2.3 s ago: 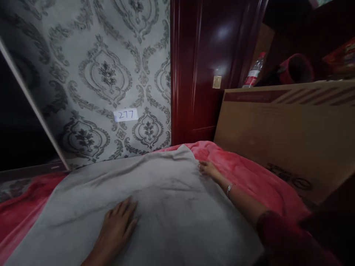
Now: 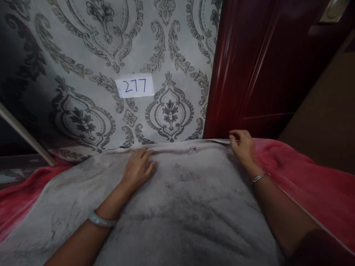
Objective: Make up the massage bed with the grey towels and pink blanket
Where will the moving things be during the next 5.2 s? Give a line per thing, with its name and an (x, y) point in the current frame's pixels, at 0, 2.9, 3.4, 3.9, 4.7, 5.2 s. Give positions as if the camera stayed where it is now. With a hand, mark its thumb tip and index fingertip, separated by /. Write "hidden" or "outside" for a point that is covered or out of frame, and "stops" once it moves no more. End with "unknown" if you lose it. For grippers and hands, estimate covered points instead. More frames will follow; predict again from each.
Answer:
grey towel: (169, 214) outside (151, 262) (156, 252) (157, 258) (159, 232)
right hand: (227, 139)/(225, 136) outside (345, 256)/(343, 258) (294, 201)/(294, 205) (207, 197)/(201, 181) unknown

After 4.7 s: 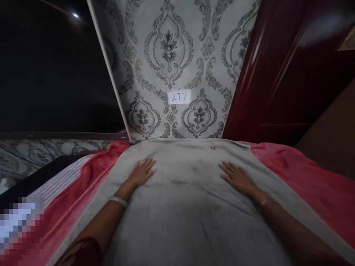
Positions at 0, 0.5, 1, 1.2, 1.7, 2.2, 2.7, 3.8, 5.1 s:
grey towel: (186, 203) (185, 193) (187, 195) (189, 200) (186, 209) (186, 211) (186, 223) (187, 224) (181, 199)
left hand: (155, 171)/(157, 163) (148, 160)/(148, 152) (144, 153)/(137, 148) (155, 162)/(151, 156) (166, 184)/(165, 172) unknown

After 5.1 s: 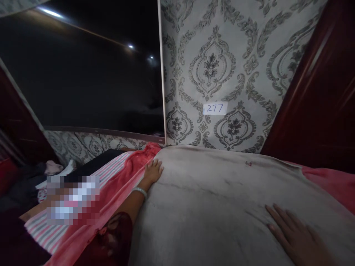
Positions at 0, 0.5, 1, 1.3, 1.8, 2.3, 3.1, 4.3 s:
grey towel: (211, 207) (214, 204) (210, 208) (212, 218) (214, 217) (214, 209) hidden (222, 203)
left hand: (163, 168)/(162, 162) (157, 153)/(156, 153) (157, 154)/(155, 150) (184, 200)/(186, 184) (182, 197)/(183, 183) (182, 195)/(182, 181) (221, 199)/(219, 184) (225, 194)/(221, 182)

